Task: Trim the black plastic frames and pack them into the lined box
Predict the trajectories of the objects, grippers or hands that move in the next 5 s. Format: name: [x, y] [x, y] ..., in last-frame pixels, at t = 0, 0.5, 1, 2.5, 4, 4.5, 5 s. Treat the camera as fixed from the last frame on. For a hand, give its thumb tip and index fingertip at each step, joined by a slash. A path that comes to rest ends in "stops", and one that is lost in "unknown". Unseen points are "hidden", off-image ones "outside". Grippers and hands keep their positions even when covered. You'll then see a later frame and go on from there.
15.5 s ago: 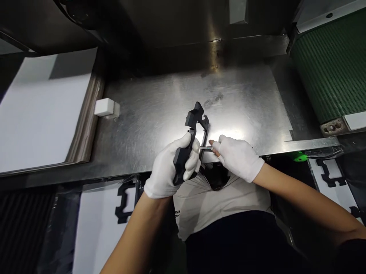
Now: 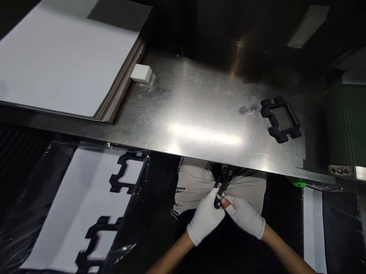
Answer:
black plastic frame: [223, 186] [223, 187] [222, 188] [223, 188] [184, 194] [194, 197] [196, 195]
metal trimming knife: [224, 200] [225, 200] [225, 201] [225, 201] [211, 198] [218, 210] [217, 209]
left hand: [222, 206]/[224, 199] [226, 203]/[224, 202] [225, 202]/[221, 205] [224, 204]/[221, 205] [193, 186]/[200, 199] [210, 208]/[202, 211] [210, 209]/[204, 211]
right hand: [218, 200]/[225, 210] [222, 198]/[222, 209] [222, 199]/[225, 210] [220, 199]/[227, 211] [204, 206]/[205, 196] [216, 209]/[223, 219] [216, 208]/[218, 214]

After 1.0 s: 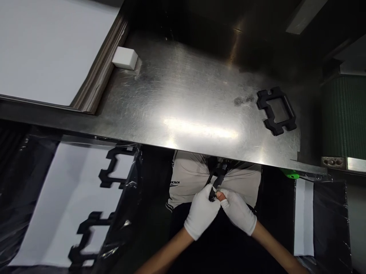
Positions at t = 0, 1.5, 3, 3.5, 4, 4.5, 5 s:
black plastic frame: [217, 181] [217, 181] [176, 188] [189, 190] stops
metal trimming knife: [220, 194] [219, 194] [205, 192] [212, 203] [212, 202] stops
left hand: [219, 195]/[216, 198] [218, 196]/[215, 198] [185, 180]/[193, 192] [204, 201]/[196, 204] [204, 202]/[198, 204] [205, 200]/[198, 206] [207, 199]/[198, 207]
right hand: [216, 192]/[220, 203] [214, 192]/[221, 204] [197, 200]/[199, 190] [210, 202]/[217, 211] [211, 201]/[213, 206] [211, 200]/[212, 204] unknown

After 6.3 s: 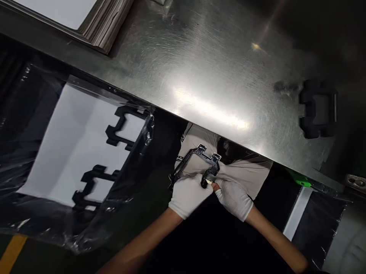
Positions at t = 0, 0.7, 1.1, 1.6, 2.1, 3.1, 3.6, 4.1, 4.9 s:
black plastic frame: [195, 167] [195, 165] [197, 166] [197, 166] [200, 169] [197, 170] [194, 171] [178, 127] [230, 92]
metal trimming knife: [213, 183] [226, 182] [206, 185] [204, 183] [204, 185] [202, 185] [211, 186] [270, 149] [228, 119]
left hand: [208, 182]/[200, 184] [193, 170]/[203, 184] [209, 187]/[202, 187] [208, 187]/[202, 189] [210, 190]/[205, 193] [208, 189]/[199, 193] [198, 184]/[200, 192] [177, 114]/[173, 158] [247, 80]/[227, 111]
right hand: [213, 183]/[211, 185] [226, 182]/[229, 195] [204, 185]/[208, 190] [203, 185]/[204, 189] [204, 188]/[205, 195] [200, 188]/[202, 194] [208, 185]/[217, 196] [274, 151]/[261, 151] [230, 121]/[226, 113]

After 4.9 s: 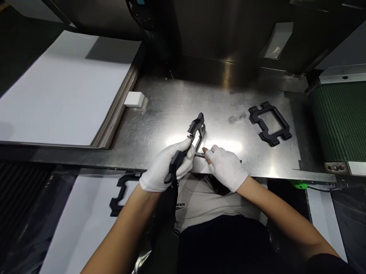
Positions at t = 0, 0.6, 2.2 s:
black plastic frame: [186, 148] [178, 153] [82, 196]
metal trimming knife: [206, 156] [214, 140] [209, 164]
left hand: [194, 137]/[190, 159] [179, 143]/[177, 166] [78, 202]/[67, 200]
right hand: [207, 157]/[205, 151] [210, 148]/[210, 143] [166, 211]/[171, 210]

